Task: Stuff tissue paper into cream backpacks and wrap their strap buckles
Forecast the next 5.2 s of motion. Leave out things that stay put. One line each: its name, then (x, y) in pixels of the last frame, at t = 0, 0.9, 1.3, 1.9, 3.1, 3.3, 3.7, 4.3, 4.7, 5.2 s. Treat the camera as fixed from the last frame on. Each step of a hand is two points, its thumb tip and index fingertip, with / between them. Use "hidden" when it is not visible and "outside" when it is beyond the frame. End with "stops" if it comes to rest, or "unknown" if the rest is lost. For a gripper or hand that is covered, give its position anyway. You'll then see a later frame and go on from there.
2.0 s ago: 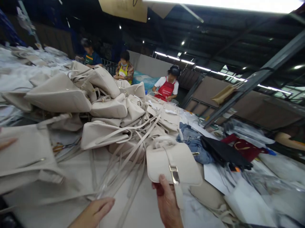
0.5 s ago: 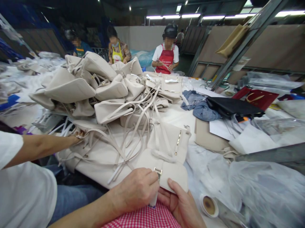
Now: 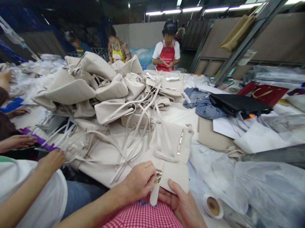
cream backpack with gold buckle: (166, 170) (171, 161) (167, 148) (161, 155) (144, 161) (146, 162) stops
left hand: (152, 176)/(154, 181) (146, 167)/(153, 160) (155, 143)/(153, 142) (166, 118)/(164, 117) (135, 164)/(142, 161) (138, 165)/(145, 159) (136, 169)/(142, 164) (143, 168)/(144, 169) (143, 167)/(144, 169) (148, 177)/(141, 174)
right hand: (167, 178)/(163, 167) (174, 171)/(169, 164) (174, 166)/(172, 162) (164, 178)/(160, 166) (156, 166)/(148, 163) (155, 169)/(151, 168) (153, 166)/(147, 163) (154, 166)/(148, 163) stops

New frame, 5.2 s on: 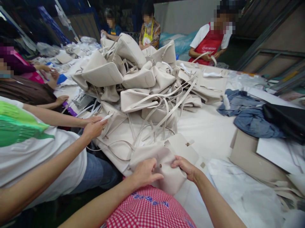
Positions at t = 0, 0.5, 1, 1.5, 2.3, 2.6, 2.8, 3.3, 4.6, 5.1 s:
cream backpack with gold buckle: (164, 163) (163, 163) (164, 163) (166, 164) (166, 165) (166, 165) (166, 165) (166, 164) (167, 158) (174, 150)
left hand: (163, 178)/(156, 172) (161, 167)/(161, 169) (158, 163)/(159, 167) (160, 166)/(164, 166) (170, 169)/(167, 167) (168, 167)/(165, 167) (171, 169)/(166, 166) (167, 169)/(166, 169) (148, 158)/(150, 152) (179, 162)/(180, 147)
right hand: (174, 168)/(165, 162) (172, 169)/(167, 165) stops

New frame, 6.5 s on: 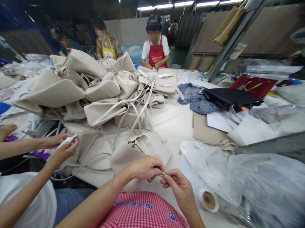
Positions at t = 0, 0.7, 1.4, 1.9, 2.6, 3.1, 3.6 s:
cream backpack with gold buckle: (141, 153) (139, 155) (139, 155) (137, 155) (143, 144) (148, 160) (147, 161)
left hand: (159, 173)/(163, 178) (161, 173)/(162, 177) (160, 168)/(158, 169) (160, 171)/(157, 172) (161, 155)/(161, 162) (127, 184)/(130, 195) (148, 127)/(147, 128)
right hand: (164, 176)/(165, 177) (168, 176)/(165, 175) (171, 185)/(171, 191) (173, 166)/(173, 164) (163, 127)/(161, 124) (163, 165)/(158, 163) (174, 170)/(167, 163)

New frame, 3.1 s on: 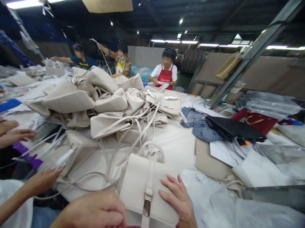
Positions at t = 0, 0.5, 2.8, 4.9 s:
cream backpack with gold buckle: (149, 190) (149, 192) (143, 185) (150, 190)
left hand: (126, 220)/outside (154, 152)/(153, 152) (144, 155)/(146, 150) (158, 155)/(156, 137)
right hand: (166, 199)/(160, 195) (178, 209)/(171, 199) (151, 176)/(151, 167) unknown

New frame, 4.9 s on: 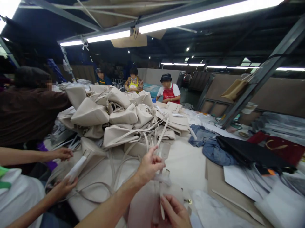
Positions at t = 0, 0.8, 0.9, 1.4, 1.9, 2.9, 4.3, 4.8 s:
left hand: (164, 168)/(162, 150) (155, 200)/(156, 187) (155, 207)/(156, 196) (154, 207)/(155, 208) (159, 208)/(157, 209) (157, 212)/(153, 214) (155, 214)/(157, 223) (157, 221)/(161, 227)

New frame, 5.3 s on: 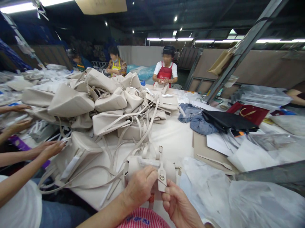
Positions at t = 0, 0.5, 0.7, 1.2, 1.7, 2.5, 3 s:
cream backpack with gold buckle: (150, 175) (151, 174) (152, 174) (151, 173) (151, 175) (153, 167) (151, 167)
left hand: (155, 182)/(157, 183) (160, 188)/(157, 186) (159, 179)/(158, 182) (155, 176)/(158, 177) (150, 171)/(149, 176) (160, 171)/(156, 173) (156, 180)/(156, 179)
right hand: (163, 188)/(164, 182) (160, 186)/(166, 189) (159, 191)/(164, 194) (161, 183)/(169, 189) (154, 213)/(160, 208) (193, 226)/(190, 219) (207, 226)/(203, 219)

